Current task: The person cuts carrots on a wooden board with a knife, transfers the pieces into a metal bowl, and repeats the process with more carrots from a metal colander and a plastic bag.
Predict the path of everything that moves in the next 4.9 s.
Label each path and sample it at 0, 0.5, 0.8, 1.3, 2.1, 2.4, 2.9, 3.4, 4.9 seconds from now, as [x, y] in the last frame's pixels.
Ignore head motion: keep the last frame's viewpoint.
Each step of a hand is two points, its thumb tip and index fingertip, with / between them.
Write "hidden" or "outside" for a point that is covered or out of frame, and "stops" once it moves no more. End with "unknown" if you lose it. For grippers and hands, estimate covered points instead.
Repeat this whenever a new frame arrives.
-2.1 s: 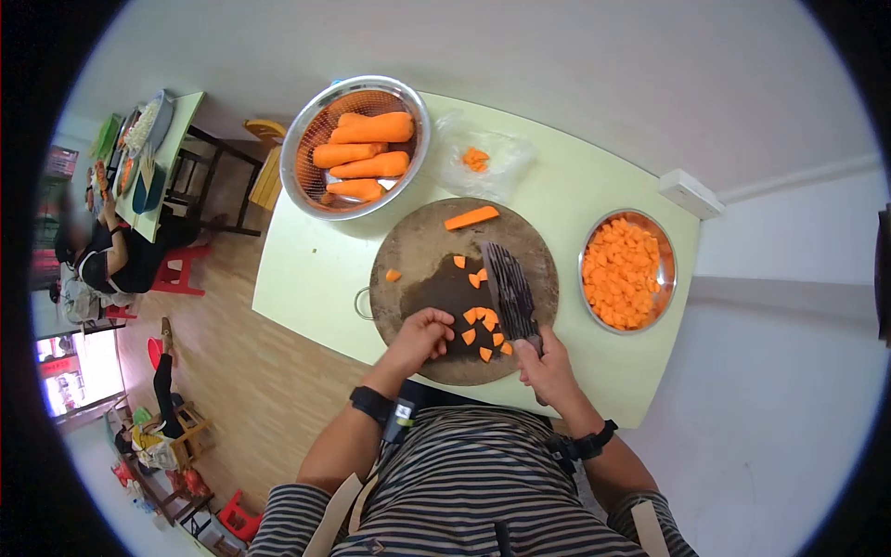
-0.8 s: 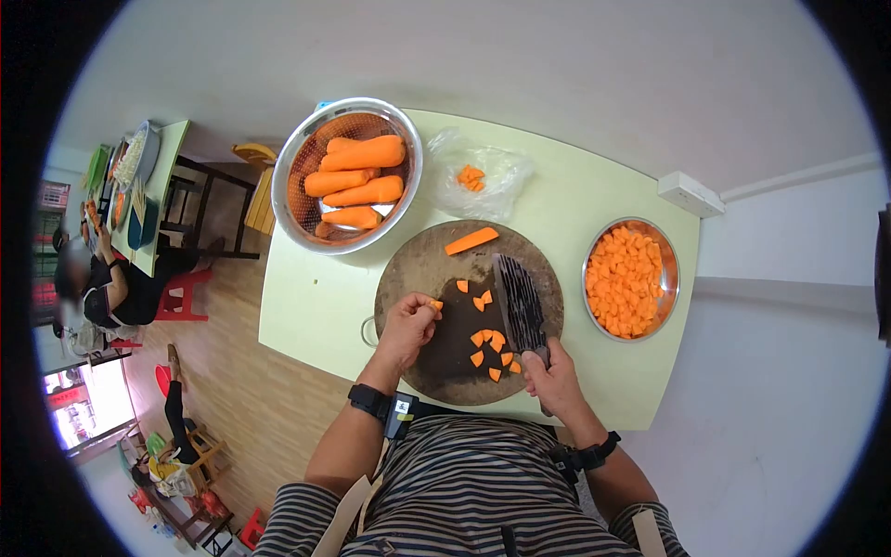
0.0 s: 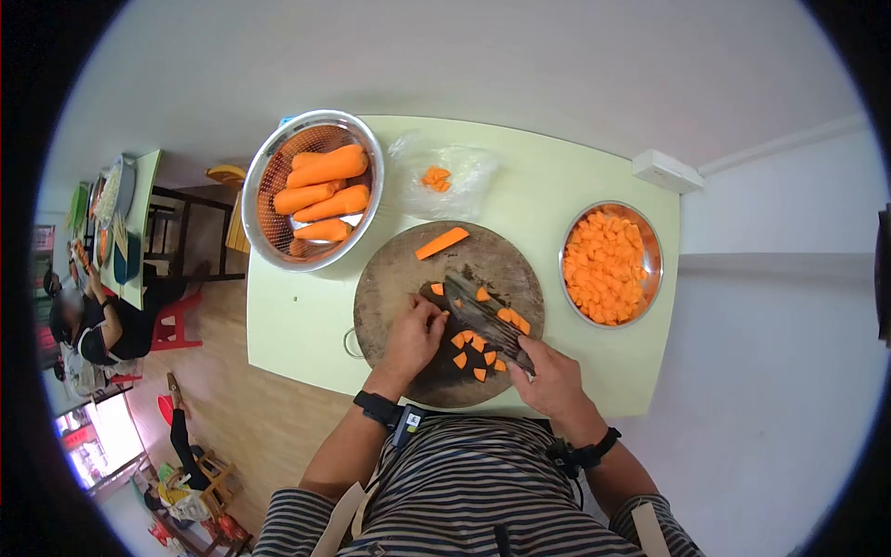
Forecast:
black patterned cleaver: [487, 320] [516, 308] [507, 322] [465, 369] [473, 311] [480, 323] [483, 326] [484, 324] [460, 349]
carrot stick: [441, 242] [441, 242] [443, 242] [425, 251] [421, 342] [420, 339] [436, 343] [439, 339] hidden
batch of chopped carrot pieces: [475, 345] [475, 345] [475, 345] [473, 337] [479, 289] stops
left hand: [447, 322]/[437, 321] [447, 303]/[446, 291] [435, 256]/[430, 236] [416, 267]/[412, 265] [413, 351]/[419, 348] [436, 353]/[411, 331] [429, 348]/[430, 326] [431, 347]/[426, 339] [443, 350]/[441, 341]
right hand: [513, 364]/[524, 340] [528, 358]/[530, 351] [528, 361]/[530, 368] [507, 390]/[506, 376] [505, 347]/[513, 337] [505, 361]/[511, 351] [508, 366]/[513, 358] [510, 361]/[516, 358] [495, 383]/[504, 373]

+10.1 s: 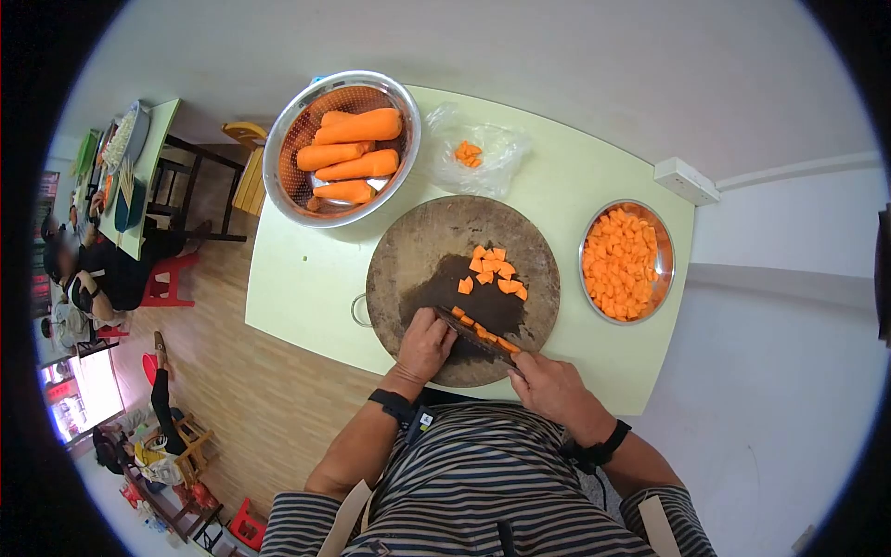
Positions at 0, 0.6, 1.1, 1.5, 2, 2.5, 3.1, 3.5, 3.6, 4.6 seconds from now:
black patterned cleaver: [477, 337] [477, 327] [473, 336] [470, 323] [475, 329] [479, 336] [471, 318] [473, 329] [473, 334] [466, 308]
right hand: [513, 375]/[520, 363] [507, 362]/[515, 351] [506, 372]/[516, 366] [501, 357]/[512, 350] [508, 368]/[517, 356] [515, 373]/[522, 364] [503, 356]/[513, 349] [507, 371]/[515, 358] [510, 377]/[516, 363] [501, 350]/[509, 341]

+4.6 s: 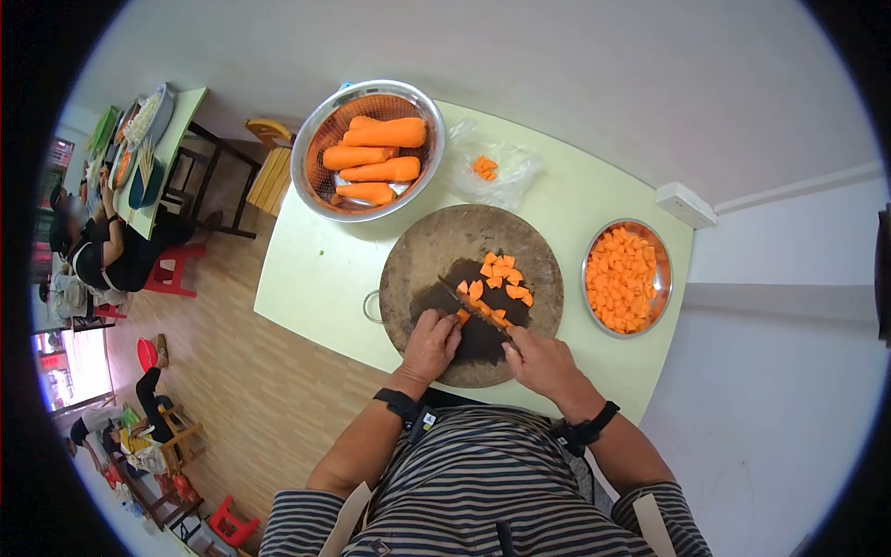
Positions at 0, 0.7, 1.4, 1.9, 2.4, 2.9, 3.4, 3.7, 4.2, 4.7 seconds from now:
black patterned cleaver: [476, 308] [482, 340] [481, 341] [470, 328] [481, 344] [475, 341] [473, 330] [474, 348] [463, 333] [474, 342]
left hand: [458, 329]/[456, 318] [457, 332]/[455, 326] [453, 333]/[452, 325] [453, 333]/[451, 329] stops
right hand: [506, 349]/[514, 341] [514, 376]/[521, 366] [512, 378]/[521, 368] [499, 363]/[510, 357] [512, 380]/[520, 370] [506, 377]/[517, 370] [502, 367]/[512, 358] [508, 382]/[517, 375] [498, 365]/[509, 358] [509, 373]/[518, 363]

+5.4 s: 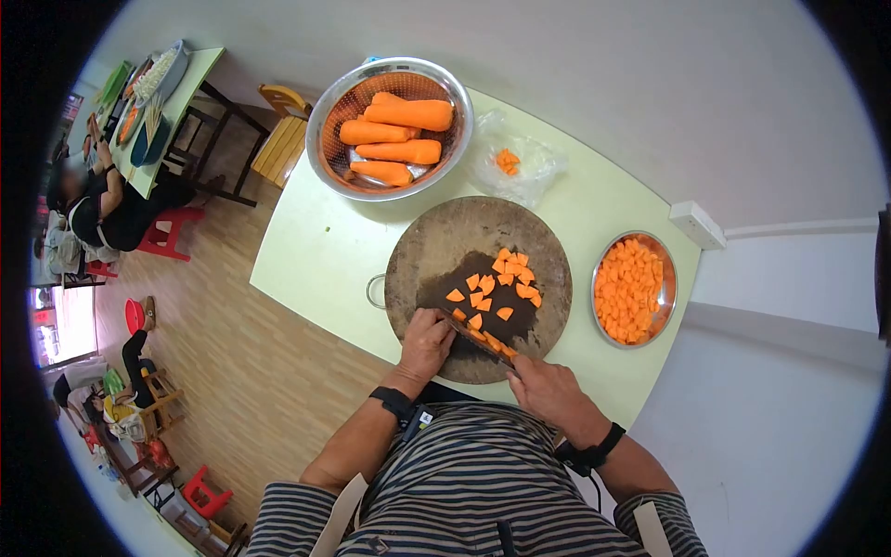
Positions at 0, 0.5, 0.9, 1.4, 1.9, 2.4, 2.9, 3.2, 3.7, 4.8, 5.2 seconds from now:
black patterned cleaver: [479, 340] [467, 330] [487, 342] [494, 332] [505, 327] [496, 329] [475, 343] [476, 343] [473, 340] [471, 315] [470, 317]
carrot stick: hidden hidden hidden hidden hidden hidden hidden hidden hidden [457, 318] [438, 297]
left hand: [451, 331]/[452, 324] [450, 332]/[449, 326] [453, 328]/[451, 323] [447, 327]/[445, 321] [480, 322]/[477, 315] [435, 318]/[430, 312] [447, 322]/[443, 320] [447, 322]/[444, 322] [448, 323]/[445, 325] [454, 322]/[448, 320] [434, 294]/[433, 290]
right hand: [511, 378]/[522, 369] [496, 372]/[506, 366] [518, 380]/[528, 374] [516, 371]/[526, 360] [517, 371]/[521, 358] [513, 371]/[521, 354] [501, 383]/[507, 366] [500, 383]/[507, 368] [498, 380]/[508, 372] [493, 353]/[501, 348] [495, 352]/[505, 349]

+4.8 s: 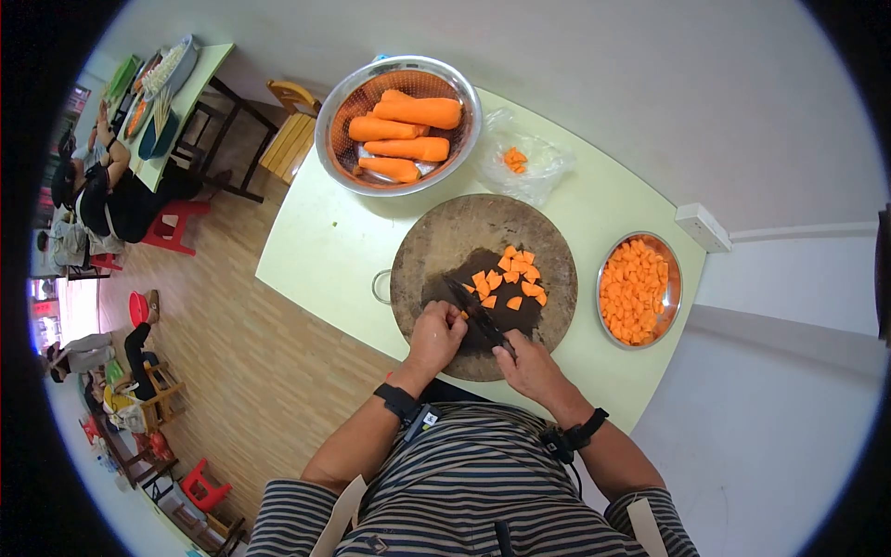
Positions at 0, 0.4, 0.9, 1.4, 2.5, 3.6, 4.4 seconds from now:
black patterned cleaver: [476, 312] [475, 313] [473, 316] [471, 324] [564, 332] [635, 303] [636, 319]
carrot stick: [462, 315] [444, 292] hidden hidden hidden hidden hidden
batch of chopped carrot pieces: [511, 277] [511, 277] [511, 277] [511, 277] [568, 327] [615, 302] [609, 302]
left hand: [459, 319]/[453, 317] [439, 289]/[439, 286] [516, 158]/[507, 159] [481, 203]/[481, 201] [562, 339]/[554, 325] [636, 320]/[642, 316] [650, 286]/[660, 274]
right hand: [497, 350]/[506, 345] [499, 349]/[510, 346] [501, 350]/[512, 348] [503, 364]/[504, 345] [583, 381]/[595, 371] [646, 345]/[652, 342] [643, 356]/[648, 352]

